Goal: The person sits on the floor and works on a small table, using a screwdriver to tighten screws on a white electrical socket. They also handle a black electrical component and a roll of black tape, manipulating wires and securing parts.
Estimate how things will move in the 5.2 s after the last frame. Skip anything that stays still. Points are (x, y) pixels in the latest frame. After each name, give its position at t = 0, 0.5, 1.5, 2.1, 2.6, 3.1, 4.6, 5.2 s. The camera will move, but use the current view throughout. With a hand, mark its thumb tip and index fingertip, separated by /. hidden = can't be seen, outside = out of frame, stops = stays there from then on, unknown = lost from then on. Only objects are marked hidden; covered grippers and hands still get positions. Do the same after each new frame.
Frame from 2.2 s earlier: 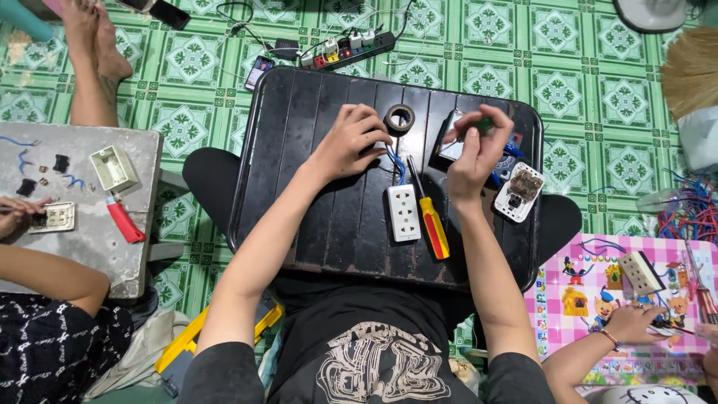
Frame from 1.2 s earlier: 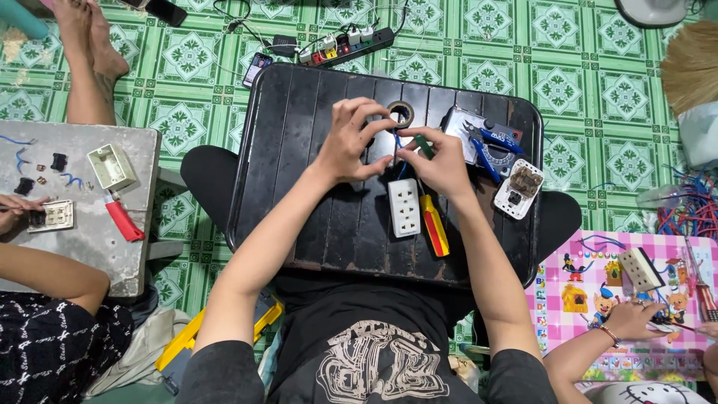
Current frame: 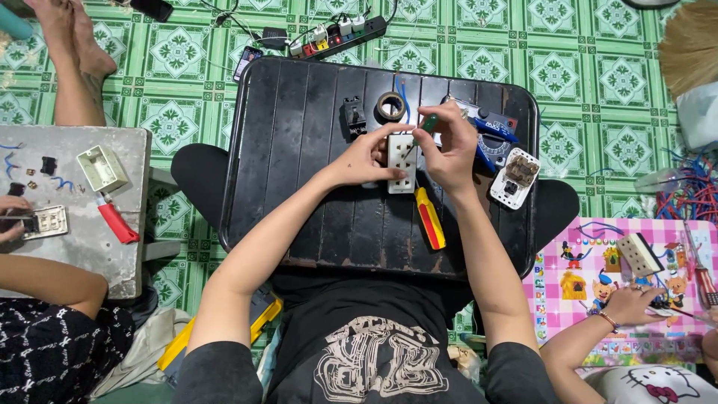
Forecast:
small green screwdriver: (426, 128) (421, 135) (417, 142) (418, 151) (414, 152) (419, 143) (419, 148) (434, 129)
left hand: (401, 173)/(408, 128) (402, 172)/(412, 128) (403, 160)/(408, 125) (402, 158)/(408, 123) (401, 158)/(407, 125) (402, 159)/(408, 126) (399, 159)/(407, 127) (409, 176)/(406, 117)
right hand: (414, 127)/(419, 109) (406, 135)/(413, 122) (404, 142)/(404, 130) (401, 149)/(400, 142) (403, 153)/(405, 150) (422, 148)/(408, 134) (412, 147)/(405, 139) (417, 126)/(426, 110)

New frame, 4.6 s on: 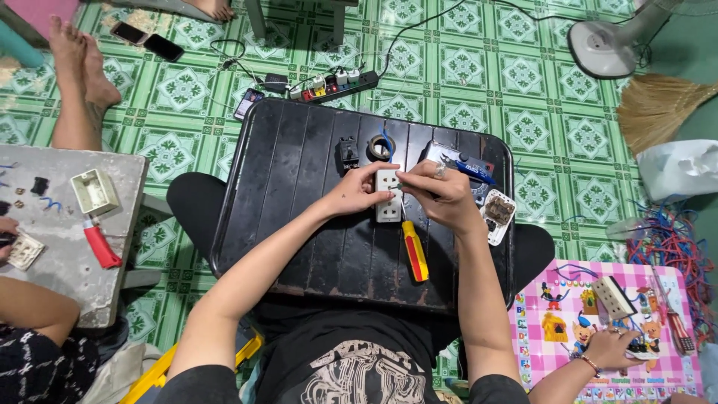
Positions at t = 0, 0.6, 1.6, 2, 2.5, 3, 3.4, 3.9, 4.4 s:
white electrical socket: (388, 195) (388, 192) (388, 186) (387, 185) (396, 201) (397, 208) stops
yellow and red screwdriver: (414, 247) (414, 247) (405, 241) (492, 180) (458, 173) (440, 178) (433, 163) (429, 175) (440, 169)
small green screwdriver: (408, 185) (422, 170) (421, 220) stops
left hand: (389, 195)/(397, 167) (398, 211)/(396, 158) (394, 192)/(383, 162) (393, 190)/(381, 163) (401, 205)/(398, 174) (402, 213)/(401, 184) stops
right hand: (402, 183)/(396, 176) (407, 166)/(416, 153) (403, 253)/(417, 232) (516, 177)/(517, 166) (474, 184)/(506, 159) (440, 190)/(466, 164) (445, 171)/(462, 135) (423, 189)/(419, 172) (448, 180)/(435, 166)

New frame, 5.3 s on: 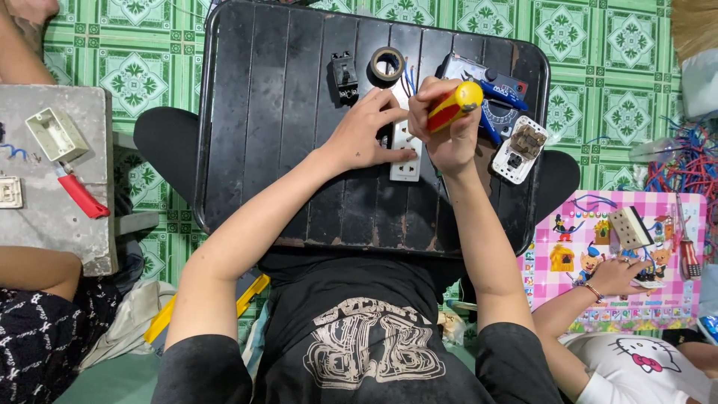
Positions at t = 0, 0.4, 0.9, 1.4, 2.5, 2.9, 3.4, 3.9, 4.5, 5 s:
yellow and red screwdriver: (453, 105) (459, 111) (442, 116) (433, 118) (453, 105) (463, 107) (439, 103) (437, 94) (438, 93) (451, 96)
left hand: (415, 154)/(408, 126) (418, 155)/(411, 122) (415, 189)/(429, 133) (413, 186)/(423, 128) (420, 164)/(430, 123) (424, 148)/(420, 130) (419, 137)/(423, 126) (416, 126)/(415, 135) (413, 131)/(419, 131) (423, 137)/(419, 129)
right hand: (475, 118)/(422, 98) (490, 132)/(437, 104) (449, 115)/(462, 88) (462, 100)/(443, 91) (465, 110)/(443, 90) (415, 120)/(425, 69) (394, 115)/(401, 78) (398, 114)/(402, 72) (404, 109)/(418, 72) (412, 110)/(440, 56)

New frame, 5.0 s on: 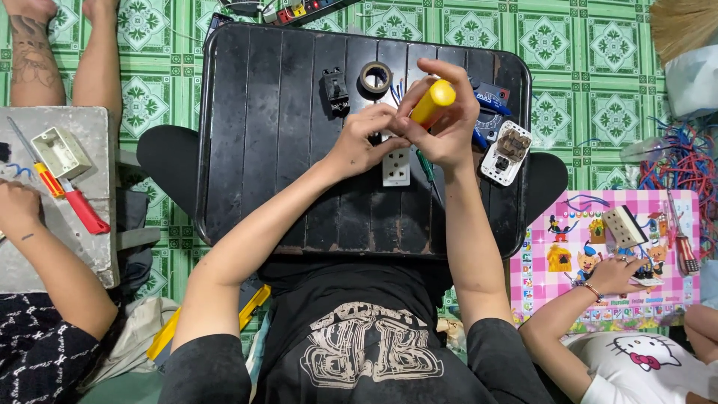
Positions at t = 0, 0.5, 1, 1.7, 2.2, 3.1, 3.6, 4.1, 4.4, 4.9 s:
white electrical socket: (396, 163) (394, 159) (395, 163) (394, 165) (395, 166) (391, 163) (393, 171) (407, 181) (403, 186) (383, 164)
yellow and red screwdriver: (431, 102) (438, 110) (424, 105) (423, 108) (416, 110) (435, 114) (486, 100) (501, 96) (508, 95) (484, 99)
roll of black tape: (376, 79) (376, 79) (376, 79) (376, 79) (376, 79) (376, 79) (376, 79) (356, 77) stops
left hand: (409, 142)/(406, 135) (410, 146)/(410, 123) (401, 134)/(404, 135) (403, 140)/(407, 135) (397, 140)/(407, 133) (377, 172)/(408, 140) (391, 195)/(397, 151) (404, 198)/(405, 163) (400, 205)/(405, 170) (380, 184)/(378, 152)
right hand: (396, 116)/(417, 67) (399, 113)/(418, 75) (391, 114)/(408, 78) (387, 118)/(404, 82) (384, 121)/(398, 89) (391, 115)/(406, 83) (482, 87)/(469, 78) (504, 81)/(494, 69) (515, 78)/(505, 69) (475, 92)/(462, 83)

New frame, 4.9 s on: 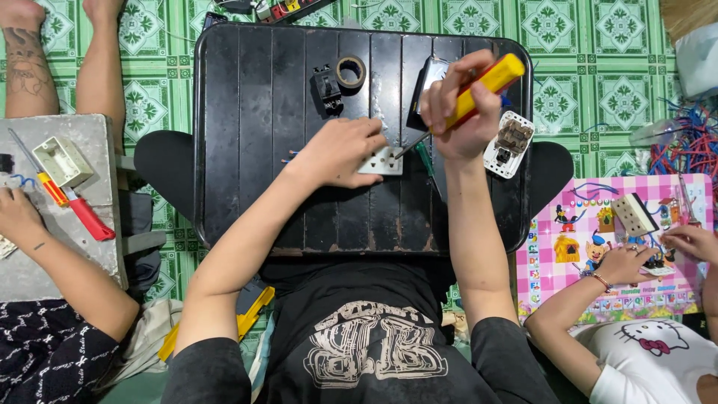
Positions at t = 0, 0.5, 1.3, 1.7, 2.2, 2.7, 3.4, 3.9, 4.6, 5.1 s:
yellow and red screwdriver: (480, 92) (431, 113) (426, 123) (406, 117) (428, 113) (414, 125) (417, 122) (409, 117) (397, 130) (413, 117)
left hand: (379, 181)/(375, 149) (382, 177)/(381, 141) (388, 178)/(381, 146) (387, 180)/(377, 147) (397, 157)/(391, 160) (399, 155)/(381, 162) (403, 153)/(388, 159) (398, 154)/(379, 145) (395, 182)/(390, 154) (399, 156)/(394, 155)
right hand: (471, 85)/(457, 76) (409, 114)/(394, 104) (411, 126)/(401, 109) (379, 144)/(394, 114) (424, 142)/(386, 132) (380, 161)/(373, 132) (376, 155)/(380, 122) (371, 156)/(372, 109) (379, 156)/(378, 121) (373, 150)/(387, 106)

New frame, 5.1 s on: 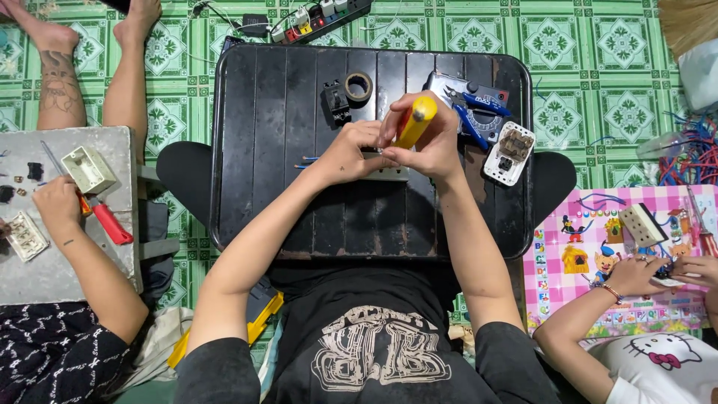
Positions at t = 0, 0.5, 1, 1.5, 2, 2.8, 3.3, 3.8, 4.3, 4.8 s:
white electrical socket: (387, 172) (391, 171) (393, 159) (394, 156) (394, 155) (390, 147) (382, 144) (380, 143) (381, 144) (375, 139)
yellow and red screwdriver: (415, 122) (407, 126) (417, 121) (408, 111) (402, 106) (455, 84) (441, 86) (439, 87) (435, 91) (432, 93)
left hand: (403, 161)/(398, 160) (398, 193)/(387, 161) (406, 169)/(391, 143) (406, 167)/(386, 148) (410, 169)/(392, 140) (403, 161)/(393, 131) (398, 162)/(386, 131) (397, 165)/(386, 130) (377, 146)/(385, 132) (373, 140)/(379, 123)
right hand: (378, 153)/(391, 112) (376, 148)/(387, 125) (380, 134)/(391, 97) (400, 125)/(404, 74) (388, 123)/(390, 84) (470, 94)/(456, 67) (455, 92)/(446, 63) (453, 93)/(443, 64) (448, 96)/(437, 67) (447, 98)/(434, 69)

